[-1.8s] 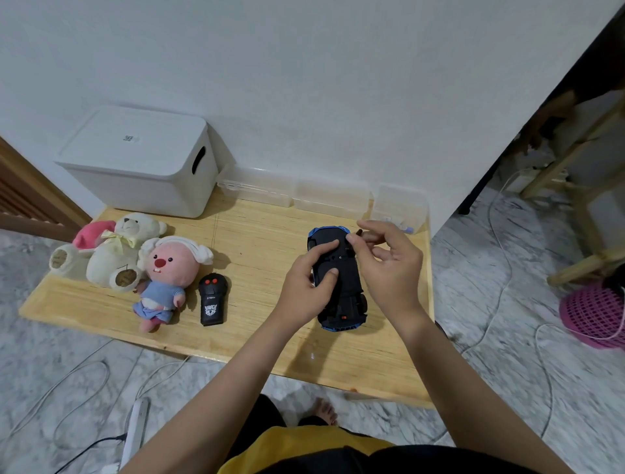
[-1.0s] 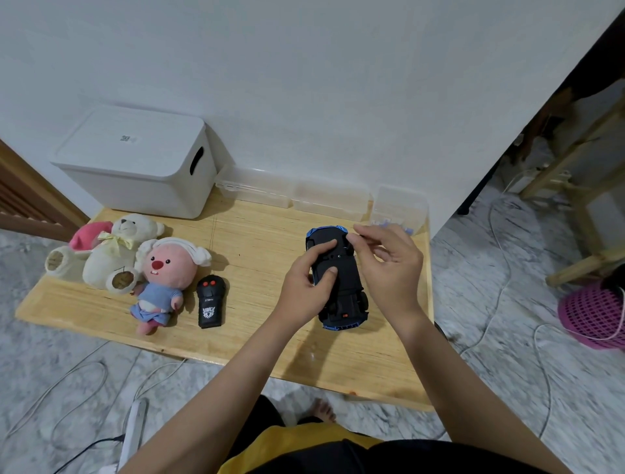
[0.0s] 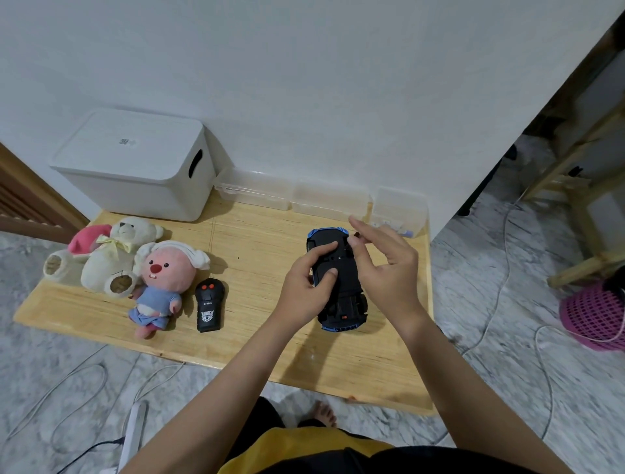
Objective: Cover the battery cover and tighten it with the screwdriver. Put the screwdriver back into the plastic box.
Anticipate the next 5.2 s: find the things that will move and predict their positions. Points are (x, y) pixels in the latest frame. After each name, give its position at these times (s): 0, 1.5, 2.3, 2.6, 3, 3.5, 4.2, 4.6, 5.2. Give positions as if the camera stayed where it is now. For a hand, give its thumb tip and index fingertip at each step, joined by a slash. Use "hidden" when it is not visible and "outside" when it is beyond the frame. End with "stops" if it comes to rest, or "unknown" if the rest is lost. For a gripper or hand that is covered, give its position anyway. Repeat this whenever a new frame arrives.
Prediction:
blue toy car: (337, 280) (339, 284) (339, 284) (339, 275) (341, 285) (331, 285) (304, 279) (306, 289) (308, 286)
small screwdriver: (354, 238) (352, 239) (352, 241) (357, 243) (364, 245) (372, 249) (372, 265) (367, 267) (347, 252)
left hand: (333, 270)/(336, 244) (335, 273)/(339, 248) (333, 273)/(338, 249) (333, 264)/(338, 240) (338, 274)/(341, 244) (332, 278)/(306, 230) (319, 274)/(321, 236) (324, 285)/(322, 251) (320, 263)/(298, 236)
right hand: (355, 237)/(353, 219) (347, 238)/(349, 222) (345, 239)/(348, 230) (348, 244)/(347, 233) (345, 242)/(352, 241) (366, 243)/(375, 248) (369, 259)/(375, 257) (364, 263)/(370, 261) (344, 251)/(348, 249)

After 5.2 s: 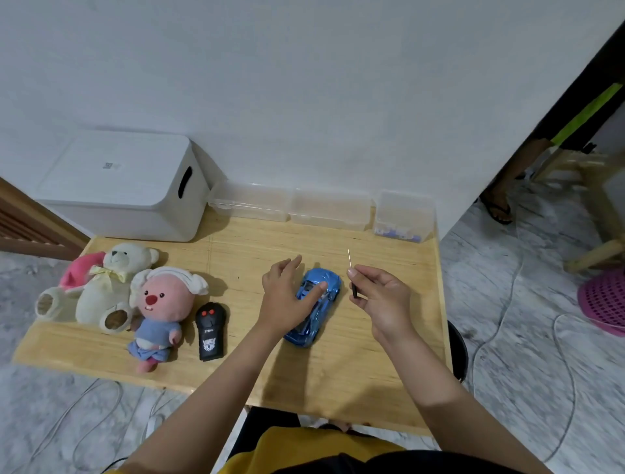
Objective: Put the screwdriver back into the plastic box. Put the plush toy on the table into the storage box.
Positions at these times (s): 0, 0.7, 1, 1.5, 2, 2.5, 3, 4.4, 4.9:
small screwdriver: (352, 275) (262, 208) (262, 203) (265, 177) (259, 193) (247, 193) (247, 193) hidden hidden
left hand: (324, 283)/(299, 254) (246, 204)/(241, 178) (246, 208)/(246, 183) (242, 210)/(231, 172) (248, 210)/(227, 163) (248, 210)/(227, 166) (238, 214)/(236, 203) (68, 165)/(33, 165) (63, 162)/(41, 171)
right hand: (348, 272)/(353, 269) (264, 206)/(260, 206) (265, 202)/(261, 200) (267, 184)/(260, 177) (261, 196)/(260, 194) (259, 184)/(261, 177) (270, 211)/(266, 206) (143, 168)/(170, 170) (139, 153)/(191, 158)

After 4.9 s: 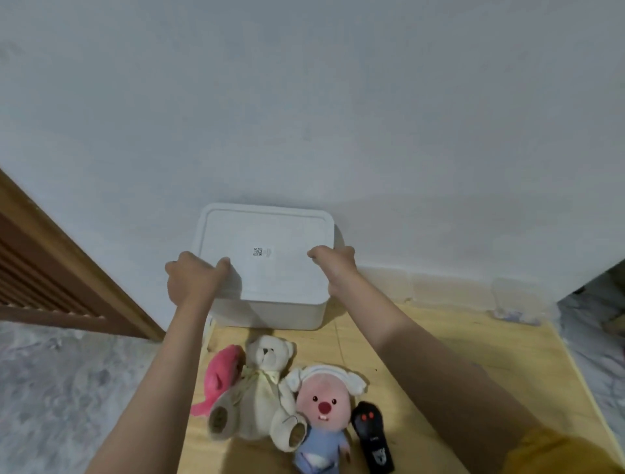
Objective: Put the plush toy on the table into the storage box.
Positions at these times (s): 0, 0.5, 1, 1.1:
white storage box lid: (263, 253) (408, 300) (605, 472) outside
left hand: (226, 259)/(196, 266) (378, 313)/(343, 298) outside outside
right hand: (308, 252)/(338, 251) (450, 316)/(486, 302) outside outside

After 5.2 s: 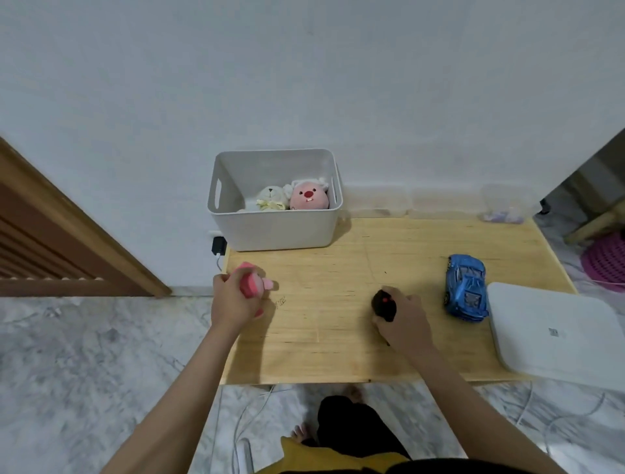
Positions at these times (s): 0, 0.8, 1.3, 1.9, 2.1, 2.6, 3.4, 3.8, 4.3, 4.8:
white storage box lid: (559, 334) (559, 334) (559, 334) (559, 334) (559, 334) (559, 334) (555, 335) (579, 323) (455, 231) (293, 175)
pink plush dolphin: (252, 285) (244, 167) (249, 201) (243, 196) (246, 203) (246, 203) (246, 203) (246, 203) (246, 203) hidden
black remote control: (387, 312) (305, 167) (304, 202) (301, 210) (303, 207) (303, 207) (303, 207) (303, 207) (303, 207) hidden
left hand: (264, 290)/(259, 270) (249, 178)/(245, 142) (250, 208)/(249, 191) (258, 192)/(241, 176) (274, 189)/(243, 164) (378, 263)/(359, 235) (548, 350)/(510, 316) (574, 337)/(538, 305) (435, 255)/(412, 233) (262, 193)/(239, 172)
right hand: (376, 317)/(383, 286) (297, 181)/(289, 151) (297, 212)/(291, 189) (302, 205)/(303, 202) (297, 182)/(298, 173) (400, 257)/(401, 247) (596, 349)/(611, 333) (608, 334)/outside (483, 240)/(518, 211) (310, 189)/(341, 157)

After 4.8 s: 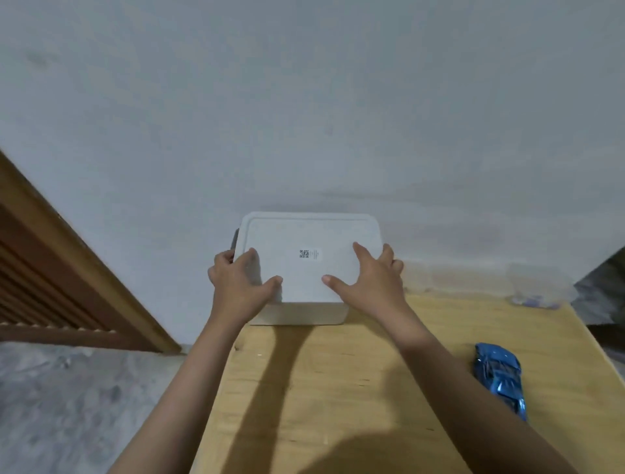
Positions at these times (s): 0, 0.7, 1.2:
white storage box lid: (309, 256) (296, 265) (295, 262)
left hand: (276, 275)/(256, 253) (259, 266)/(244, 252) (261, 266)/(247, 252)
right hand: (325, 273)/(357, 240) (307, 268)/(332, 245) (309, 269)/(328, 256)

